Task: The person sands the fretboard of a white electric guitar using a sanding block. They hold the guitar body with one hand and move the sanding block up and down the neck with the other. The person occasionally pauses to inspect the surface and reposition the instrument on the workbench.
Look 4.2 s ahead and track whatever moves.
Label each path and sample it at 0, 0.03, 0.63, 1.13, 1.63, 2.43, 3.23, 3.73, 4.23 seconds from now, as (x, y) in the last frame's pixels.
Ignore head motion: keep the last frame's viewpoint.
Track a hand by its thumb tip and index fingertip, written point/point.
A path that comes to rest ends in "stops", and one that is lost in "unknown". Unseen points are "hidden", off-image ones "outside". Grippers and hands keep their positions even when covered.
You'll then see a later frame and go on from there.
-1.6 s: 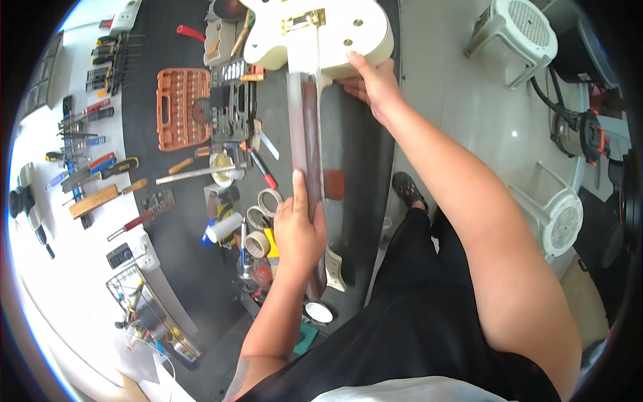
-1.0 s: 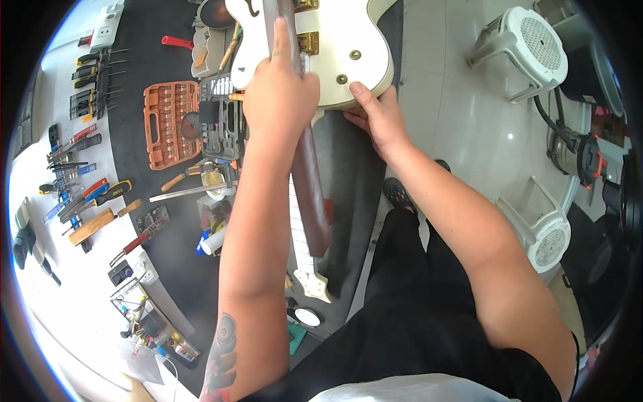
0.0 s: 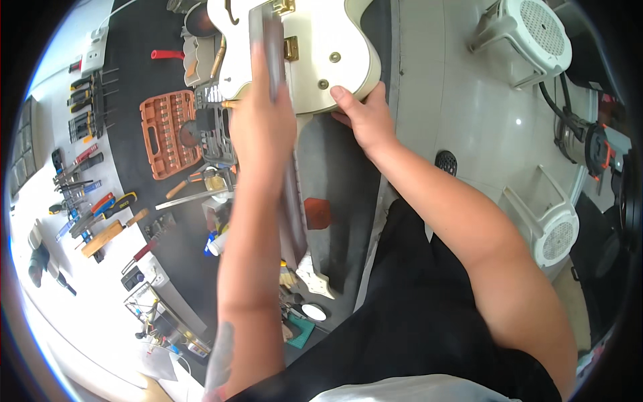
white electric guitar: (299, 75) (306, 72) (297, 75) (292, 78) (289, 75) (281, 78) stops
long metal sanding beam: (283, 136) (289, 156) (291, 176) (274, 141) (267, 127) (259, 134) (265, 157) (260, 145) (268, 160)
left hand: (281, 93)/(255, 48) (285, 113)/(258, 67) (291, 140)/(265, 97) (279, 104)/(252, 64) (273, 94)/(245, 56) (263, 94)/(236, 58) (267, 119)/(239, 85) (265, 97)/(240, 63) (269, 116)/(241, 79)
right hand: (333, 87)/(356, 85) (333, 87)/(357, 84) (330, 88)/(354, 81) (329, 89)/(353, 84) (329, 86)/(354, 77) (331, 85)/(349, 75) (335, 84)/(342, 74) stops

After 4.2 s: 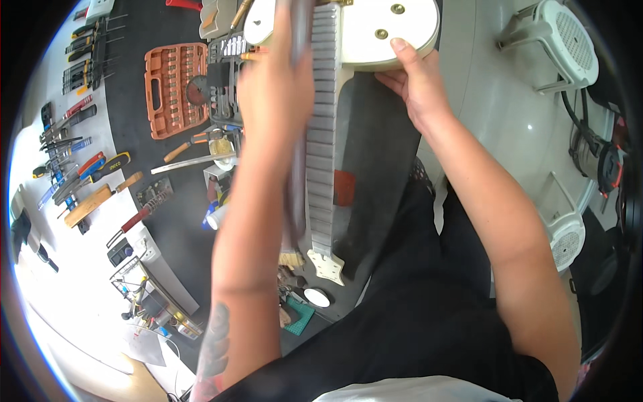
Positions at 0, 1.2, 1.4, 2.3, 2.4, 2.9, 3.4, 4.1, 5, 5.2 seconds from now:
white electric guitar: (327, 28) (326, 44) (324, 44) (308, 35) (305, 36) (312, 34) (341, 21) (333, 19) stops
long metal sanding beam: (297, 116) (320, 200) (321, 195) (330, 205) (330, 206) (331, 201) (331, 179) (311, 185) (271, 182) (297, 152)
left hand: (306, 64)/(278, 18) (328, 218)/(309, 186) (330, 220)/(311, 187) (330, 227)/(316, 192) (330, 228)/(315, 192) (333, 225)/(318, 191) (335, 202)/(321, 167) (323, 208)/(277, 173) (286, 199)/(261, 181) (307, 177)/(287, 162)
right hand: (396, 35)/(389, 35) (417, 33)/(403, 36) (422, 32)/(409, 34) (419, 34)/(416, 32) (417, 34)/(416, 32) (423, 35)/(414, 34) (434, 41)/(424, 59) (537, 250)/(537, 253) (558, 253)/(560, 248) (563, 224)/(564, 222)

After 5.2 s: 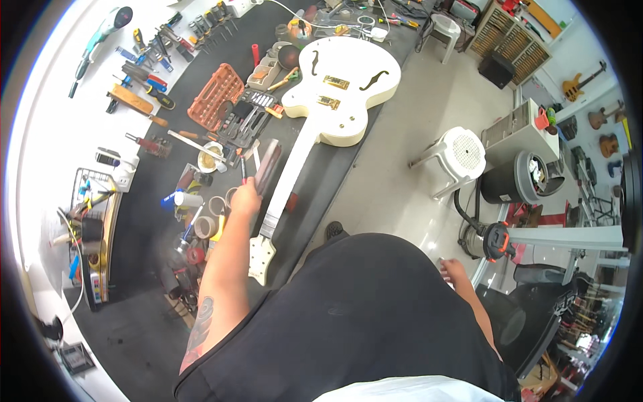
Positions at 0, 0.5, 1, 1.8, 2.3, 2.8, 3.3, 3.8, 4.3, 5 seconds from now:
long metal sanding beam: (257, 181) (264, 196) (254, 193) (275, 161) (292, 155) (279, 161) (278, 163) (275, 177) (276, 167) (274, 178)
left hand: (256, 199)/(248, 185) (263, 207)/(255, 192) (258, 207)/(244, 183) (277, 172)/(268, 147) (291, 167)/(284, 142) (278, 164)/(265, 141) (313, 215)/(300, 213) (287, 224)/(277, 241) stops
right hand: (438, 261)/(439, 263) (438, 243)/(443, 244) (439, 222)/(443, 223) (422, 239)/(428, 240) (421, 254)/(426, 255) (363, 154)/(362, 146) (291, 131)/(274, 134) (283, 175)/(266, 200) (278, 170)/(261, 195) (279, 175)/(262, 201)

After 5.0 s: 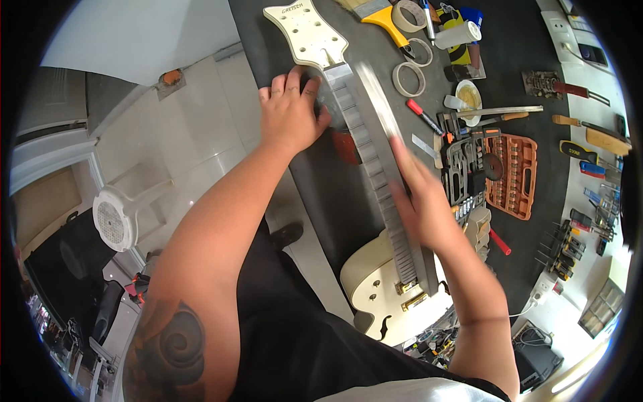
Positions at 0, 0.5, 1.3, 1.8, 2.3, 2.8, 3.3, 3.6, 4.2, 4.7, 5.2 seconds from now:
long metal sanding beam: (404, 176) (413, 193) (387, 133) (384, 126) (382, 117) (385, 125) (392, 148) (405, 213) (402, 200) (398, 192) (381, 170)
left hand: (323, 109)/(315, 82) (322, 106)/(314, 78) (322, 107)/(315, 77) (324, 107)/(315, 62) (324, 104)/(316, 63) (325, 104)/(318, 62) (324, 104)/(318, 61) (316, 103)/(309, 65) (352, 151)/(345, 127) (352, 151)/(342, 122) (354, 148)/(345, 118)
right hand: (398, 182)/(395, 130) (407, 199)/(403, 151) (376, 110)/(369, 59) (372, 112)/(363, 56) (361, 96)/(357, 44) (368, 103)/(364, 52) (373, 124)/(370, 72) (395, 210)/(393, 164) (392, 191)/(392, 145) (383, 183)/(384, 133) (371, 152)/(367, 103)

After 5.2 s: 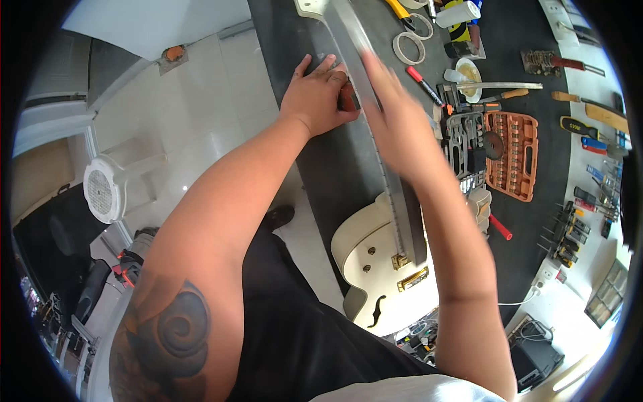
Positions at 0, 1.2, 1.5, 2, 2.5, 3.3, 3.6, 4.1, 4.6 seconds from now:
long metal sanding beam: (382, 119) (395, 167) (375, 90) (378, 90) (376, 92) (405, 159) (395, 84) (402, 98) (405, 110)
right hand: (371, 100)/(369, 50) (390, 163)/(387, 113) (349, 29)/outside (353, 45)/(347, 5) (347, 42)/(339, 1) (399, 152)/(395, 101) (368, 33)/outside (379, 47)/(376, 6) (384, 69)/(377, 24)

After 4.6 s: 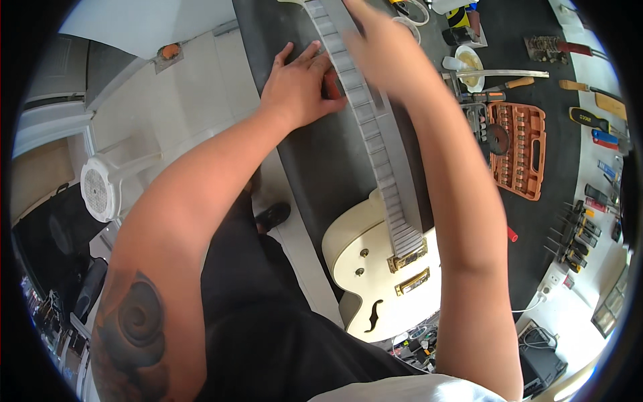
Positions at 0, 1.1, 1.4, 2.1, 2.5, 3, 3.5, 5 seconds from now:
long metal sanding beam: (387, 95) (383, 87) (399, 166) (408, 165) (412, 184) (418, 184) (416, 186) (418, 214)
left hand: (334, 96)/(324, 66) (336, 98)/(325, 62) (331, 99)/(320, 64) (322, 96)/(321, 60) (323, 102)/(321, 57) (321, 98)/(321, 55) (324, 100)/(321, 57) (314, 87)/(313, 55)
right hand: (358, 52)/(348, 5) (355, 42)/outside (398, 162)/(392, 112) (397, 162)/(391, 108) (399, 181)/(401, 137) (406, 191)/(410, 145) (408, 198)/(411, 150) (408, 231)/(417, 192)

